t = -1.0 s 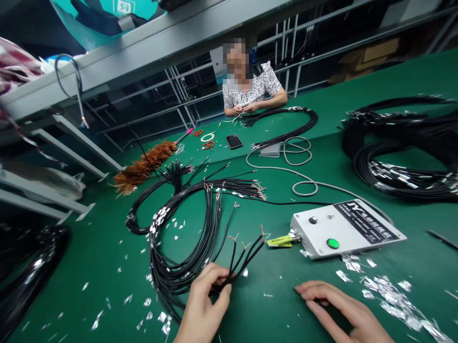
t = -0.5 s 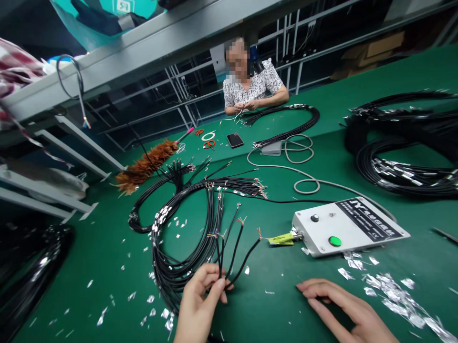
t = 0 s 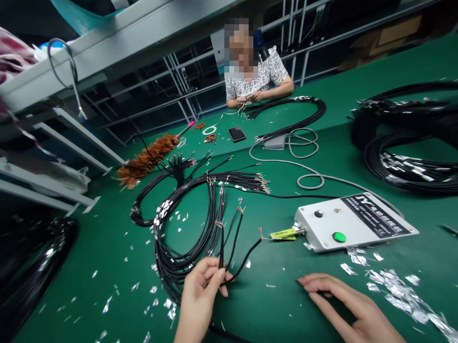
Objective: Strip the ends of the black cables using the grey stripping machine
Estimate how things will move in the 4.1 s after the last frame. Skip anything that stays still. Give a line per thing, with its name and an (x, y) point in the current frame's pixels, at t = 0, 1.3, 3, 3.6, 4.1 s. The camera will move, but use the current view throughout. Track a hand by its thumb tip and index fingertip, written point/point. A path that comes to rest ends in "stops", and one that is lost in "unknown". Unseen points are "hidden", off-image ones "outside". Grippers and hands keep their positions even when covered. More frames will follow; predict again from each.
large bundle of black cables: (162, 253) (162, 253) (162, 253) (162, 249) (161, 236)
small bunch of black cables: (228, 265) (214, 249) (253, 307) (251, 289) (251, 289)
left hand: (227, 265)/(223, 267) (216, 251)/(213, 250) (228, 290)/(230, 291) (216, 244)/(215, 232) (217, 251)/(217, 260)
right hand: (310, 292)/(304, 290) (228, 266)/(225, 268) (273, 264)/(256, 273) (270, 263)/(262, 270) (212, 245)/(215, 223)

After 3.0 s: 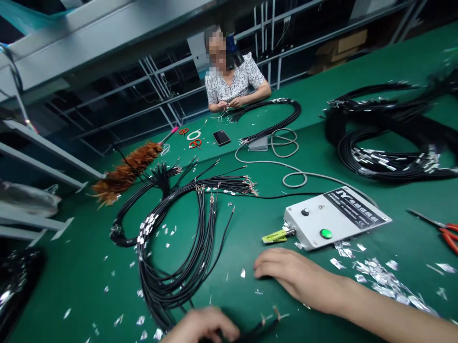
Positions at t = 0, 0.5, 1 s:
small bunch of black cables: (250, 333) (247, 310) (247, 310)
left hand: (225, 309)/(227, 308) (210, 256)/(208, 242) (209, 266)/(210, 276)
right hand: (269, 271)/(253, 283) (265, 271)/(258, 279) (203, 261)/(206, 235)

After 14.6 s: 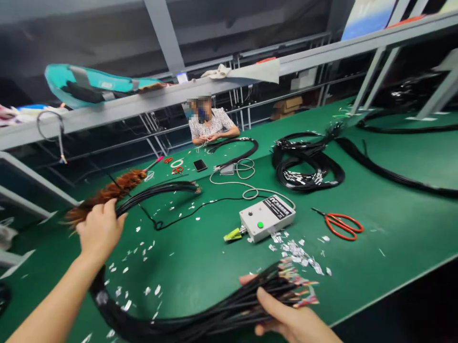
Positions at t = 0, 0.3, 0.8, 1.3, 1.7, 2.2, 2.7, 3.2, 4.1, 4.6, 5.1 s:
large bundle of black cables: (104, 300) (132, 282) (137, 279) (151, 260) (150, 245) (140, 255) (124, 282) (134, 258) (125, 265) (124, 268) (137, 255)
single black cable: hidden hidden hidden hidden hidden hidden hidden hidden hidden (162, 286) (175, 286)
left hand: (129, 214)/(126, 207) (216, 280)/(219, 277) (211, 281)/(213, 288) (226, 278)/(224, 288) (226, 267)/(225, 269) (230, 307)/(227, 273) (175, 330)/(183, 310) (201, 239)/(200, 235) (175, 265)/(181, 257) (217, 283)/(223, 289) (232, 274)/(235, 286)

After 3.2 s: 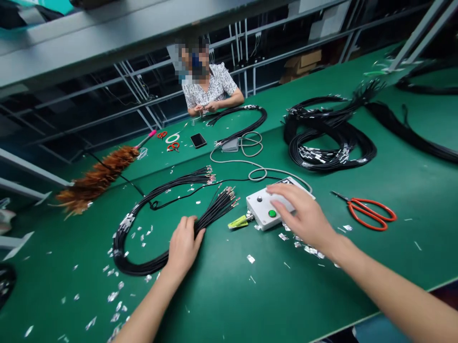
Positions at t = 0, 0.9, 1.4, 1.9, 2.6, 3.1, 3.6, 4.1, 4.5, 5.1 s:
large bundle of black cables: (120, 257) (105, 271) (107, 270) (116, 260) stops
single black cable: hidden hidden (152, 295) (170, 291) (173, 285) (174, 286) (176, 285) (177, 291) (175, 295) (175, 289)
grey stripping machine: (279, 203) (286, 210) stops
left hand: (200, 226)/(198, 222) (170, 262)/(177, 253) (220, 287)/(227, 291) (238, 275)/(241, 286) (238, 271)/(244, 279) (238, 270)/(243, 277) (246, 266)/(250, 261) (235, 259)/(239, 267) (236, 259)/(242, 269) (231, 233)/(229, 241)
right hand: (271, 204)/(263, 196) (269, 224)/(261, 219) (204, 253)/(197, 237) (243, 248)/(237, 256) (248, 262)/(247, 266) (245, 259)/(242, 265) (238, 264)/(241, 268) (247, 254)/(244, 261) (242, 253)/(246, 260) (246, 223)/(250, 229)

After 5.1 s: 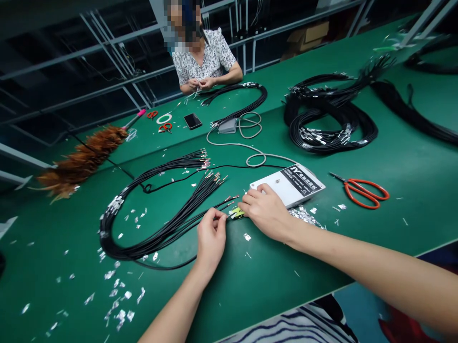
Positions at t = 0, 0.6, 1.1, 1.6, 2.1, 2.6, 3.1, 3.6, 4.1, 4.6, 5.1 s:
single black cable: (170, 267) (172, 264) (173, 263) (166, 282) (165, 281) (167, 273) (170, 267) stops
left hand: (227, 214)/(226, 222) (229, 212)/(228, 220) (228, 213)/(227, 219) (223, 225)/(221, 231) (228, 229)/(227, 237) (226, 219)/(225, 225) (226, 213)/(226, 219) stops
right hand: (243, 205)/(246, 210) (243, 208)/(244, 208) (292, 214)/(287, 221) (273, 226)/(268, 228) (242, 217)/(242, 218) (243, 208)/(245, 208) (242, 204)/(245, 207) (242, 204)/(244, 207) (243, 203)/(243, 206) (243, 207)/(241, 205) (247, 217)/(244, 201)

